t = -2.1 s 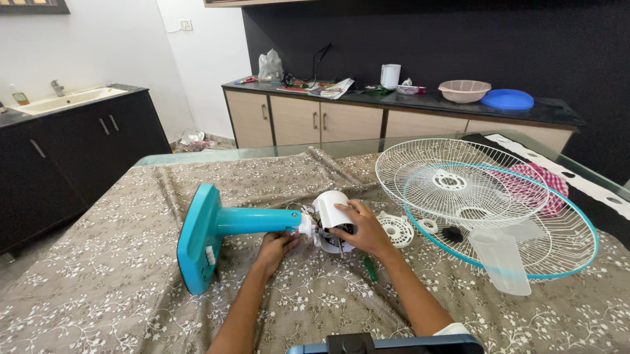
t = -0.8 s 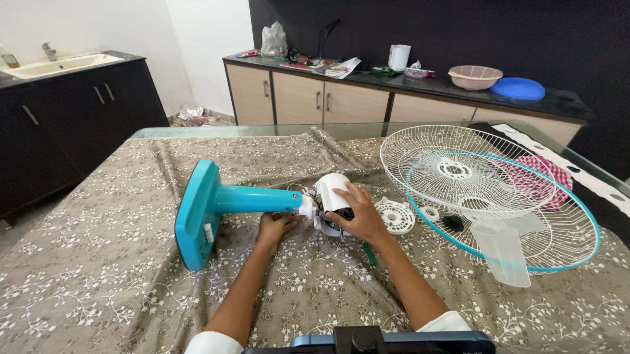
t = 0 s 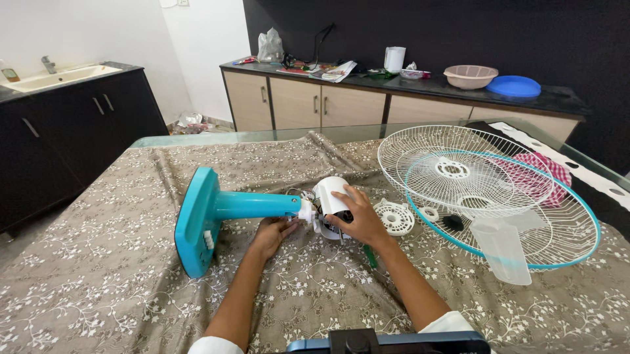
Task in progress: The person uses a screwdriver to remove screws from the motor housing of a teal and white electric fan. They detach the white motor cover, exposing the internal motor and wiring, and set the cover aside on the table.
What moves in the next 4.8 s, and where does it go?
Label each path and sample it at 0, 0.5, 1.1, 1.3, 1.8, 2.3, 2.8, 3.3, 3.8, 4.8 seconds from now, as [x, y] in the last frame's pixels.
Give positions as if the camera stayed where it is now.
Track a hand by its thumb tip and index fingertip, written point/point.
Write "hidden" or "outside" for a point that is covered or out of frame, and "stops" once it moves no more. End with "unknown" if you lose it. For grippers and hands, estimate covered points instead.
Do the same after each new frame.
left hand: [287, 221]/[289, 213] [289, 220]/[287, 214] [286, 217]/[292, 214] [290, 223]/[290, 214] [293, 225]/[288, 222] [273, 217]/[274, 205] [269, 208]/[262, 197] [274, 202]/[271, 198] [265, 200]/[259, 202] [259, 197]/[255, 201]
right hand: [327, 220]/[334, 194] [327, 219]/[335, 195] [327, 220]/[335, 194] [328, 219]/[334, 194] [326, 220]/[334, 194] [348, 240]/[341, 190] [341, 228]/[338, 190] [351, 229]/[340, 189] [346, 241]/[340, 181] [344, 211]/[334, 191]

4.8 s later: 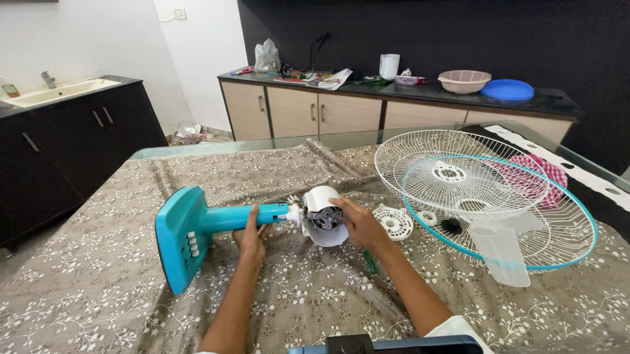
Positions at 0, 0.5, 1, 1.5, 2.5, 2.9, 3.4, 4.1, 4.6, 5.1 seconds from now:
teal fan stand with white motor housing: [255, 215] [258, 211] [267, 208] [267, 218] [269, 218] [268, 222] [270, 224] [258, 228] [264, 226] [263, 226]
left hand: [256, 207]/[252, 210] [260, 210]/[258, 207] [269, 210]/[263, 206] [267, 209]/[258, 214] [264, 210]/[256, 212] [263, 211]/[258, 219] [265, 213]/[261, 221] [273, 219]/[285, 227] [277, 218]/[287, 227] [281, 220]/[288, 227]
right hand: [341, 217]/[330, 198] [350, 214]/[338, 185] [356, 213]/[348, 178] [352, 222]/[352, 188] [346, 207]/[350, 209] [344, 209]/[349, 205] [347, 201]/[355, 211] [298, 214]/[300, 203] [284, 230]/[282, 219] [284, 228]/[285, 222]

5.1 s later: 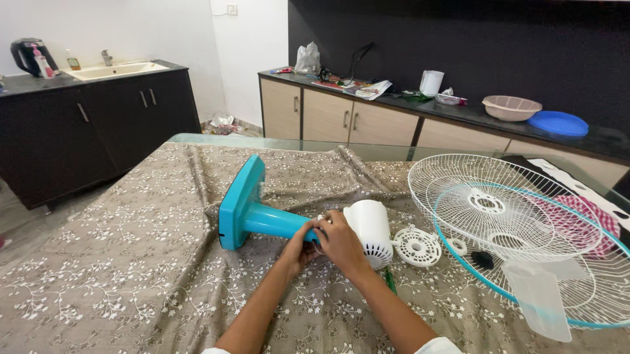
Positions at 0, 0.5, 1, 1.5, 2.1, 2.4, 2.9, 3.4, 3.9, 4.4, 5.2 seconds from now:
right hand: [316, 232]/[318, 226] [331, 227]/[319, 223] [324, 225]/[318, 213] [318, 228]/[323, 219] [320, 223]/[326, 222] [316, 228]/[322, 221] [332, 221]/[323, 214] [327, 226]/[320, 213] [319, 220]/[328, 216] [330, 225]/[319, 220] [326, 231]/[320, 228]

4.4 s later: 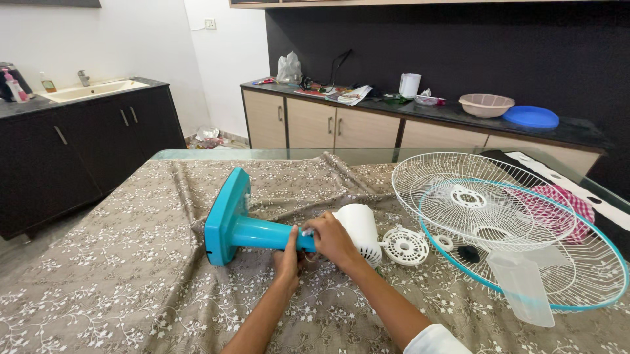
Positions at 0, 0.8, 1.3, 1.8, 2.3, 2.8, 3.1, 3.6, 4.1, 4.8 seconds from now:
right hand: [315, 232]/[303, 228] [311, 239]/[306, 236] [305, 236]/[309, 222] [315, 232]/[303, 230] [306, 235]/[302, 225] [310, 234]/[302, 225] [313, 231]/[304, 222] [309, 236]/[300, 222] [301, 231]/[307, 223] [302, 236]/[304, 222]

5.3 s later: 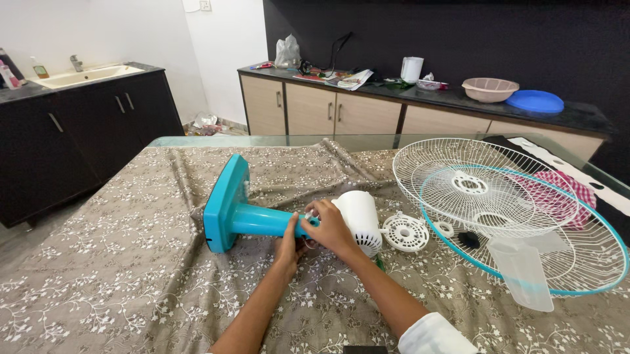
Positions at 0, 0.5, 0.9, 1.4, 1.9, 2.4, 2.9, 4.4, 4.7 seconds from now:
small white wing screw: [310, 216] [314, 216] [311, 217] [308, 217] [311, 217] [309, 215] [308, 216] [421, 258] [426, 260]
right hand: [303, 221]/[308, 212] [312, 215]/[309, 204] [307, 221]/[306, 213] [300, 222]/[302, 213] [300, 218]/[304, 213] [314, 220]/[303, 207] [301, 219]/[304, 212] [411, 251]/[411, 243] [382, 239]/[390, 216]

